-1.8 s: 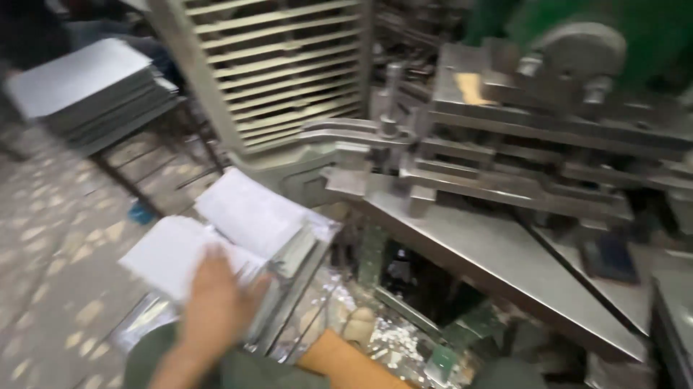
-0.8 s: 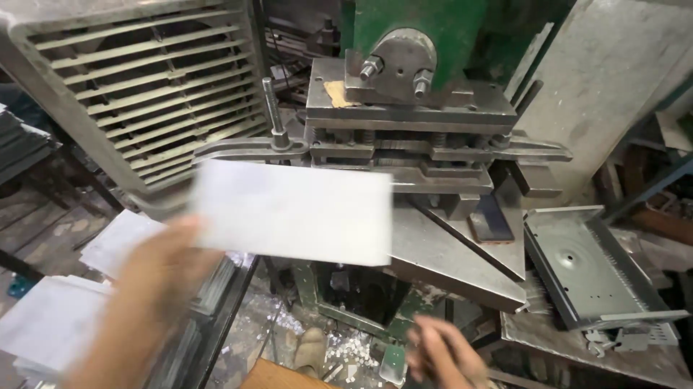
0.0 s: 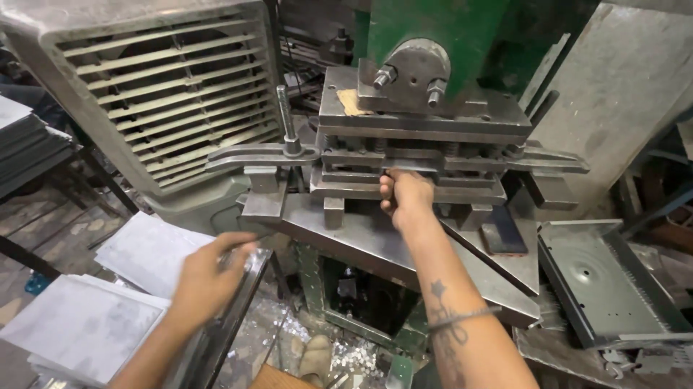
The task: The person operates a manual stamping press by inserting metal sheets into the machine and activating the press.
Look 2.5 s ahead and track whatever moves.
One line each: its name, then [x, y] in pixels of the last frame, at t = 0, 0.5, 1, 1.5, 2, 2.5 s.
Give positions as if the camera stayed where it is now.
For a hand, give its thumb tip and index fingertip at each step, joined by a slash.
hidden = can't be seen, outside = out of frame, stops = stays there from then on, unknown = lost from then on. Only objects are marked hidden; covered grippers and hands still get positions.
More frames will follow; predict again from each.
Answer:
thin rectangular metal sheet: [412, 166] [415, 170] [414, 170] [413, 172] [415, 175] [416, 185]
left hand: [249, 248]/[246, 239] [182, 295]/[154, 278] [205, 277]/[177, 258] [210, 288]/[205, 243] [216, 287]/[193, 252] [214, 288]/[192, 251]
right hand: [394, 172]/[392, 171] [413, 174]/[409, 180] [406, 175]/[404, 179] [408, 173]/[405, 178] [407, 172]/[403, 178] [415, 197]/[412, 202]

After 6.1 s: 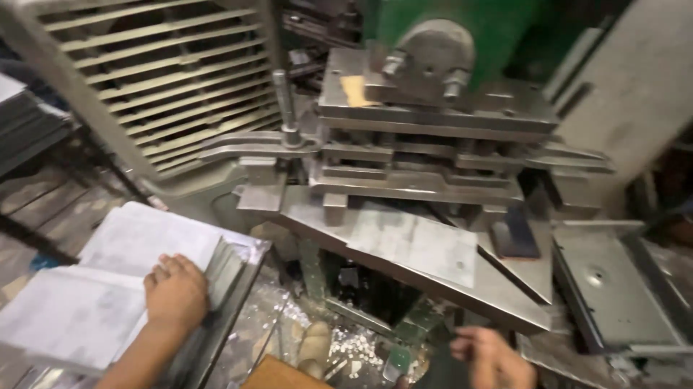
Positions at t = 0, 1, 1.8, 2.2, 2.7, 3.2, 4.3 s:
thin rectangular metal sheet: [152, 240] [195, 224] [436, 164] [426, 164] [433, 166] [431, 170] [429, 246]
left hand: [202, 283]/[175, 254] [189, 227]/[198, 222] [328, 205]/[343, 206] [270, 211]/[281, 213] [229, 277]/[182, 237] [227, 274]/[199, 236] [212, 277]/[199, 248]
right hand: [489, 337]/[470, 334] [413, 338]/[404, 347] [410, 167]/[407, 169] [429, 169]/[424, 170] [424, 171]/[420, 175] [423, 169]/[417, 175] [423, 268]/[414, 276]

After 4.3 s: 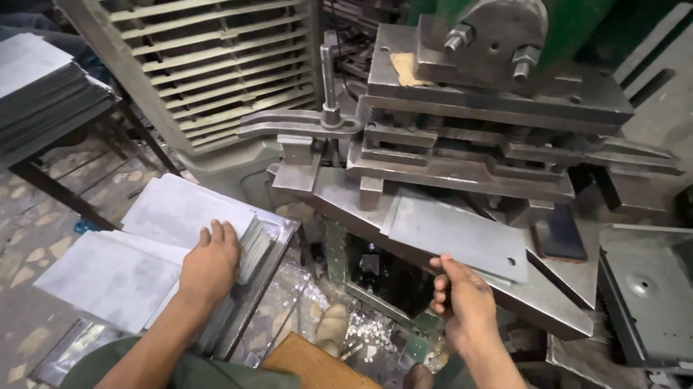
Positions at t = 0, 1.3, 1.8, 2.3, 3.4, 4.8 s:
thin rectangular metal sheet: [458, 236] [436, 226] [436, 226] [436, 226] [436, 226] hidden
thin rectangular metal sheet: [189, 214] [426, 196] [465, 149] [460, 144] [471, 225] [443, 235]
thin rectangular metal sheet: hidden [178, 216] [178, 216] [178, 216] [188, 207] [472, 146]
left hand: [235, 251]/[223, 223] [340, 182]/[357, 180] [369, 174]/[386, 180] [256, 203]/[217, 193] [235, 223]/[223, 202] [362, 177]/[378, 182]
right hand: [448, 258]/[438, 265] [423, 252]/[415, 241] [441, 150]/[438, 154] [462, 151]/[458, 155] [456, 252]/[453, 262] [439, 150]/[436, 152]

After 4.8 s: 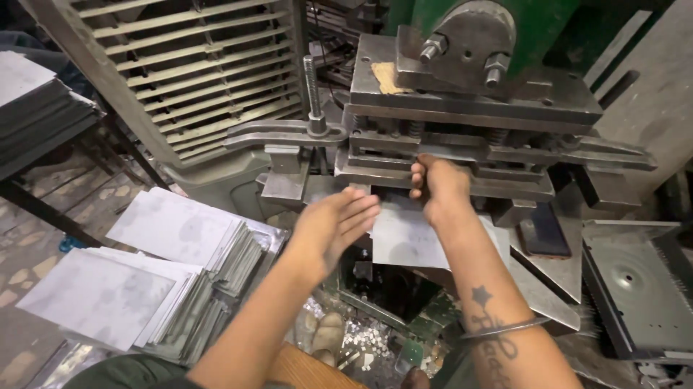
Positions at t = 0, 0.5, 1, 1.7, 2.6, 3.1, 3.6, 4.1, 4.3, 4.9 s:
thin rectangular metal sheet: [449, 152] [444, 153] [445, 155] [452, 216] [433, 241] [433, 241] [433, 241] [433, 241] [433, 241] hidden
thin rectangular metal sheet: [175, 227] [175, 227] [175, 227] [175, 227] [405, 197] [447, 148] [447, 149] [445, 153] [447, 153] [455, 235]
thin rectangular metal sheet: hidden hidden hidden hidden [179, 224] [179, 224] [179, 224] [179, 224] [179, 224] [197, 215]
left hand: [345, 186]/[362, 190] [225, 205]/[218, 206] [235, 259]/[203, 229] [235, 255]/[211, 230] [330, 183]/[345, 181] [351, 174]/[369, 180] [239, 186]/[244, 188] [237, 250]/[213, 217] [232, 253]/[223, 222] [188, 232]/[186, 209]
right hand: [421, 156]/[418, 158] [439, 158]/[439, 161] [444, 155]/[441, 164] [448, 248]/[448, 256] [421, 254]/[413, 244] [420, 155]/[416, 158] [445, 155]/[441, 160] [448, 155]/[436, 161] [451, 154]/[439, 162] [447, 259]/[443, 270]

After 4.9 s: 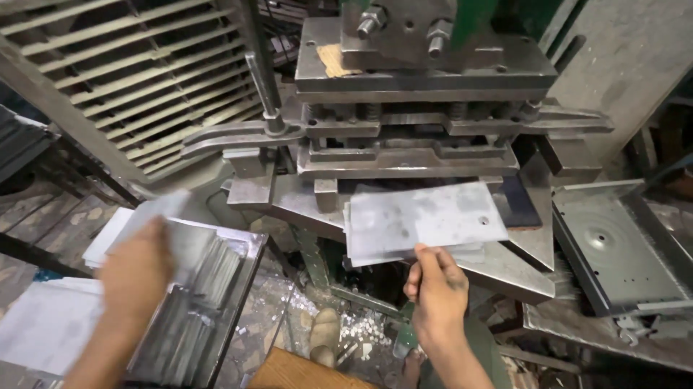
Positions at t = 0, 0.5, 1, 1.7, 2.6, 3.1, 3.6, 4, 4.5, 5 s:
thin rectangular metal sheet: [427, 219] [408, 232] [392, 226] [392, 226] [392, 226] [392, 226] [392, 226] [392, 226] [392, 226] hidden
thin rectangular metal sheet: [160, 229] [71, 216] [128, 245] [151, 242] [337, 197] [388, 141] [400, 135] [413, 141] [418, 152] [416, 235]
thin rectangular metal sheet: hidden hidden hidden hidden [150, 246] [150, 246] [150, 246] [150, 246] [150, 246] [105, 208]
left hand: [160, 246]/[156, 223] [35, 228]/[39, 227] [173, 255]/[172, 241] [211, 259]/[204, 252] [254, 209]/[258, 199] [312, 180]/[327, 172] [207, 222]/[216, 214] [221, 269]/[181, 244] [221, 267]/[184, 241] [87, 217]/[89, 214]
right hand: [422, 244]/[420, 255] [415, 262]/[407, 279] [403, 271]/[394, 288] [402, 275]/[392, 291] [376, 257]/[366, 252] [395, 145]/[388, 148] [415, 137]/[404, 148] [405, 143]/[399, 151] [406, 167]/[404, 172] [412, 263]/[404, 275]

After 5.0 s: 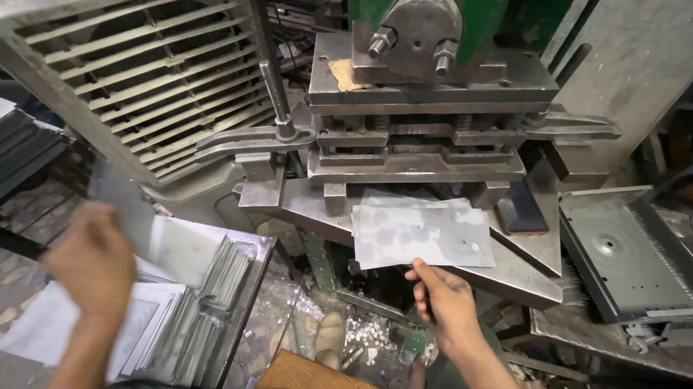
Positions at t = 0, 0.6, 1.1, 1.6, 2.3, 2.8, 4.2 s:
thin rectangular metal sheet: [424, 237] [402, 229] [402, 229] [402, 229] [402, 229] [402, 229] hidden
thin rectangular metal sheet: [121, 205] [408, 181] [423, 139] [422, 137] [418, 137] [428, 197] [406, 227]
thin rectangular metal sheet: hidden [160, 237] [160, 237] [160, 237] [160, 237] [160, 237] [418, 133]
left hand: [103, 213]/[104, 210] [332, 188]/[353, 182] [301, 208]/[316, 206] [219, 228]/[205, 220] [213, 273]/[191, 242] [211, 258]/[187, 240] [299, 197]/[324, 200]
right hand: [419, 265]/[411, 277] [406, 227]/[396, 220] [398, 145]/[394, 146] [423, 140]/[414, 150] [423, 138]/[412, 149] [431, 229]/[430, 234] [393, 142]/[388, 143]

